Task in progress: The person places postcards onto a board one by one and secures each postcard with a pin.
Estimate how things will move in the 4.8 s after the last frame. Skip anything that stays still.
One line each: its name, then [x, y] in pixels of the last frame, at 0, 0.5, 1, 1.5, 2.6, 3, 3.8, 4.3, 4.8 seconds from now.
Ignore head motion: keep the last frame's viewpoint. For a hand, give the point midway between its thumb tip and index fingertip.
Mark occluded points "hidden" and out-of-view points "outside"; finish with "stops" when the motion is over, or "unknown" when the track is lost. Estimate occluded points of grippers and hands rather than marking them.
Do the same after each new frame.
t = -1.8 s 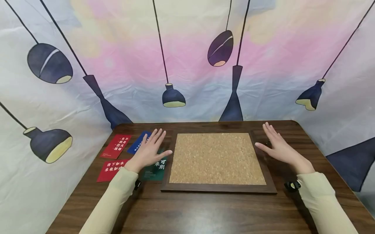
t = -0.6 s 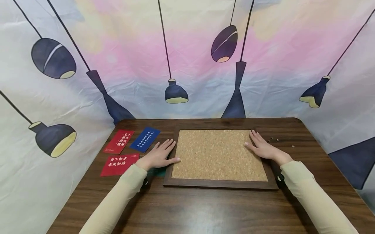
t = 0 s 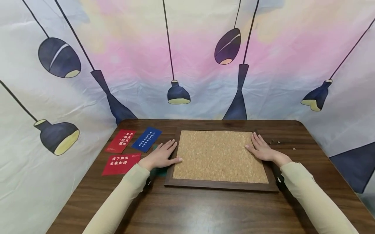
left hand: [174, 152] [174, 152] [174, 152] [175, 153] [175, 153] [162, 144] [130, 149] [132, 145] [137, 144]
right hand: [245, 141] [248, 138] [247, 139] [249, 147] [254, 163] unknown

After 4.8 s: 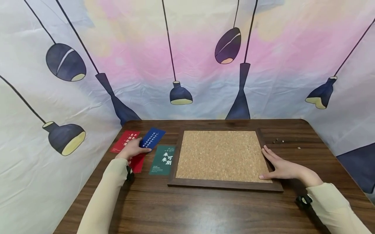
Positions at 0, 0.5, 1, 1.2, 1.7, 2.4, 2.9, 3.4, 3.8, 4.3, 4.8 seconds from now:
blue postcard with white text: [151, 140] [152, 138] [152, 138] [152, 138] [149, 133] [144, 120] [147, 115] [154, 114] [160, 113] [167, 111] [174, 110]
left hand: [141, 144] [141, 143] [138, 141] [137, 139] [135, 133] [127, 122] [131, 119] [138, 116] [144, 115] [150, 112] [158, 110]

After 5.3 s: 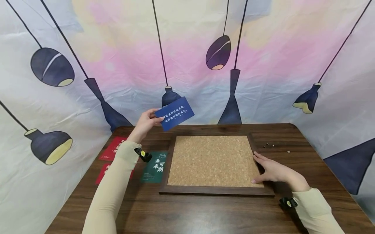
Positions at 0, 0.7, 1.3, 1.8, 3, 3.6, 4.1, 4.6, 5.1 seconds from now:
blue postcard with white text: [175, 114] [185, 112] [199, 113] [208, 115] [227, 127] [230, 135] [233, 142] stops
left hand: [158, 113] [169, 111] [182, 110] [193, 112] [212, 123] [217, 130] [220, 136] [221, 140] [220, 140]

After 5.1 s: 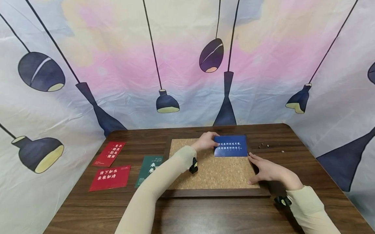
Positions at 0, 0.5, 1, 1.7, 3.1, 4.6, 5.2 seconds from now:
left hand: [215, 141] [215, 143] [216, 144] [220, 147] [219, 146] unknown

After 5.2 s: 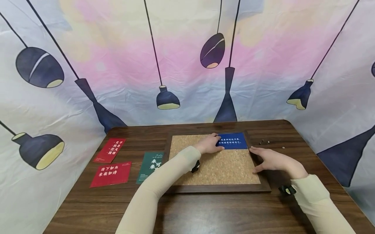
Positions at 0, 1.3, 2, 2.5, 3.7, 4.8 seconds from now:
right hand: [246, 161] [280, 131] [285, 144] [287, 149] [283, 147] [278, 149]

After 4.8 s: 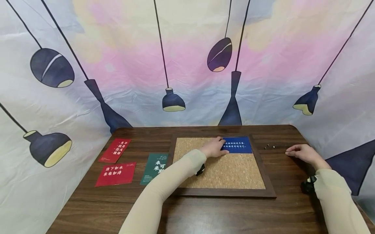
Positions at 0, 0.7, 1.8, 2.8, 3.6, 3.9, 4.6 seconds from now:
small pushpin: [286, 153] [284, 153] [282, 153] [283, 151] [279, 147] [277, 145] [273, 143]
right hand: [284, 153] [280, 153] [280, 154] [281, 152] [276, 148] [274, 143] [270, 141]

